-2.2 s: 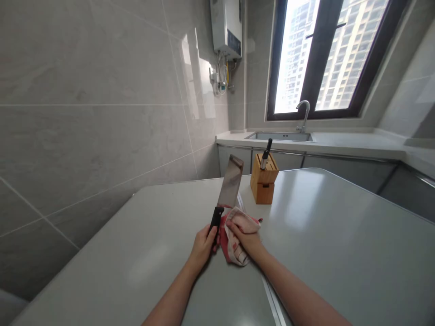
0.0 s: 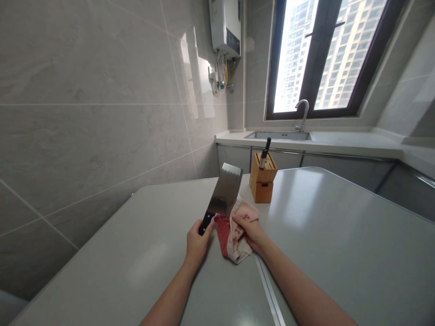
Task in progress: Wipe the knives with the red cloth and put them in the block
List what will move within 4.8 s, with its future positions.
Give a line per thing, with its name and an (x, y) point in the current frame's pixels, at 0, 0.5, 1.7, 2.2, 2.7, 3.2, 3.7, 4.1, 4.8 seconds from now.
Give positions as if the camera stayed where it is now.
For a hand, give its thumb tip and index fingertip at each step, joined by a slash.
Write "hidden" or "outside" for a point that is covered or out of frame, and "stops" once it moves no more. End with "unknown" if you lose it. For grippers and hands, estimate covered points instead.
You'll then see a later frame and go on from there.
cleaver with black handle: (224, 194) (224, 193) (229, 197) (228, 195) (210, 190) (227, 199) (233, 205) (235, 207) (243, 202)
left hand: (213, 222)/(211, 225) (213, 223)/(211, 226) (216, 225)/(214, 226) (215, 223)/(212, 226) (203, 220)/(203, 221) (213, 226)/(213, 223) (217, 229)/(218, 224) (221, 235)/(220, 226) (212, 222)/(209, 219)
right hand: (234, 216)/(232, 210) (235, 214)/(233, 209) (237, 213)/(236, 211) (241, 209)/(241, 207) (239, 211)/(236, 210) (234, 218)/(230, 218) (234, 216)/(233, 213) (235, 214)/(234, 212) (238, 212)/(238, 210)

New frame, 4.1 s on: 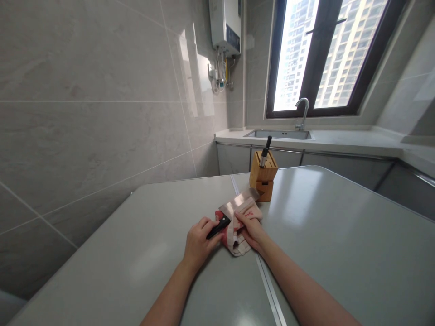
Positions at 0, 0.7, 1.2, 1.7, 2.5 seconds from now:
cleaver with black handle: (236, 206) (244, 200) stops
left hand: (222, 233)/(220, 224) (212, 221)/(209, 218) (222, 228)/(220, 226) (223, 231)/(221, 229) (217, 223)/(214, 223)

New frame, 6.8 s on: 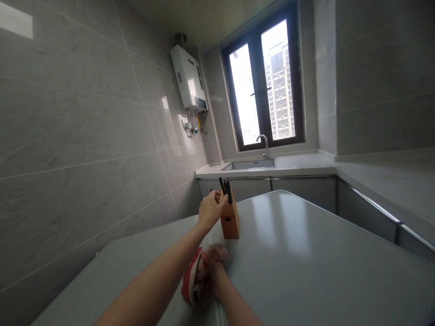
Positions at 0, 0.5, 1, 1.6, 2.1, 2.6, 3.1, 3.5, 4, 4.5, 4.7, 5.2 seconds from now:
red and cream patterned cloth: (201, 274) (193, 274) (185, 284) (179, 293) (182, 295) (176, 291) (171, 289) (174, 293) (176, 296) (170, 291) (163, 290) (152, 293)
left hand: (226, 197)/(220, 198) (170, 270)/(173, 267) (171, 270)/(175, 262) (168, 272)/(172, 269) (173, 276)/(173, 277) (158, 270)/(159, 274) (147, 272)/(148, 278) (163, 270)/(164, 276) (175, 275)/(176, 264) (143, 271)/(148, 273) (132, 276)/(136, 279) (107, 292)/(107, 295)
right hand: (203, 251)/(198, 255) (187, 268)/(188, 269) (175, 292)/(174, 289) (198, 268)/(190, 259) (198, 272)/(202, 263) (192, 267)/(195, 268) (191, 257)/(196, 261) (181, 263)/(186, 263) (176, 270)/(171, 271) (178, 274)/(180, 275) (175, 305)/(184, 294) (176, 315)/(184, 292)

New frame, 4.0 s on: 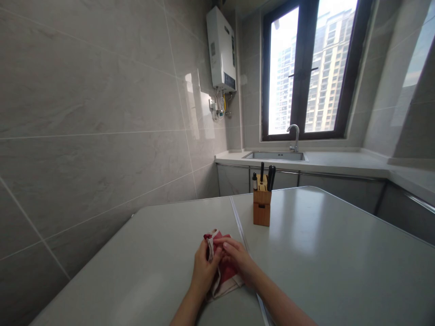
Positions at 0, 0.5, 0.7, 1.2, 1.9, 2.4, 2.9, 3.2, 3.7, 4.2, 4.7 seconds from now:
red and cream patterned cloth: (223, 266) (213, 260) (206, 257) (195, 258) (200, 254) (200, 253) (209, 252) (223, 253) (225, 253) (221, 247) (217, 249)
left hand: (219, 247)/(217, 237) (188, 238)/(190, 240) (177, 239)/(179, 243) (156, 248)/(156, 251) (168, 235)/(172, 227) (168, 236)/(176, 227) (166, 241)/(174, 238) (184, 235)/(183, 240) (197, 250)/(197, 236) (191, 239)/(190, 225) (186, 236)/(180, 229)
right hand: (223, 243)/(216, 243) (222, 247)/(222, 248) (219, 273)/(225, 265) (220, 281)/(224, 264) (231, 248)/(228, 237) (231, 252)/(225, 238) (244, 237)/(240, 229) (253, 229)/(251, 223) (251, 234)/(251, 223) (248, 231)/(252, 231) (243, 232)/(242, 236)

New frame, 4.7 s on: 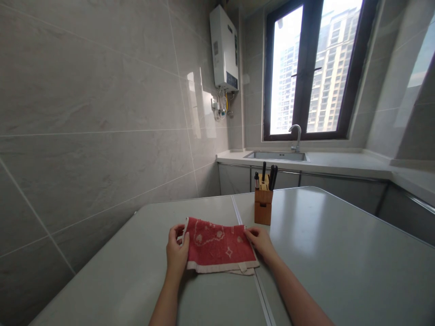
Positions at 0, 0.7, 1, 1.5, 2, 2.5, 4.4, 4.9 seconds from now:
red and cream patterned cloth: (220, 246) (231, 249) (233, 250) (235, 250) (235, 250) (214, 250) (215, 252) (224, 251)
left hand: (190, 233)/(184, 226) (210, 237)/(208, 223) (216, 242)/(217, 233) (228, 264)/(225, 247) (227, 256)/(228, 255) (183, 241)/(171, 236) (185, 237)/(181, 233) (190, 245)/(193, 222)
right hand: (245, 230)/(244, 234) (243, 228)/(245, 231) (245, 229)/(246, 232) (251, 235)/(251, 234) (250, 238)/(254, 236) (238, 264)/(243, 255) (245, 238)/(239, 232) (253, 230)/(249, 224)

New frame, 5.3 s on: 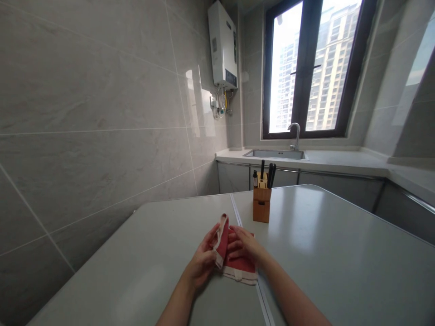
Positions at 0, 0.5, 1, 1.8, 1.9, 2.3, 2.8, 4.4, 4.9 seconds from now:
red and cream patterned cloth: (234, 254) (235, 253) (238, 252) (243, 246) (242, 247) (242, 246) (241, 247) (236, 251) (236, 251)
left hand: (219, 258)/(219, 225) (206, 236)/(207, 230) (221, 257)/(227, 247) (215, 243)/(212, 229) (213, 243)/(208, 226) (210, 247)/(205, 225) (209, 246)/(206, 226) (225, 263)/(228, 251) (229, 265)/(233, 256)
right hand: (234, 226)/(229, 229) (245, 234)/(240, 234) (252, 234)/(252, 226) (254, 227)/(251, 223) (254, 226)/(251, 222) (251, 227)/(249, 226) (250, 229)/(249, 228) (251, 188)/(274, 187) unknown

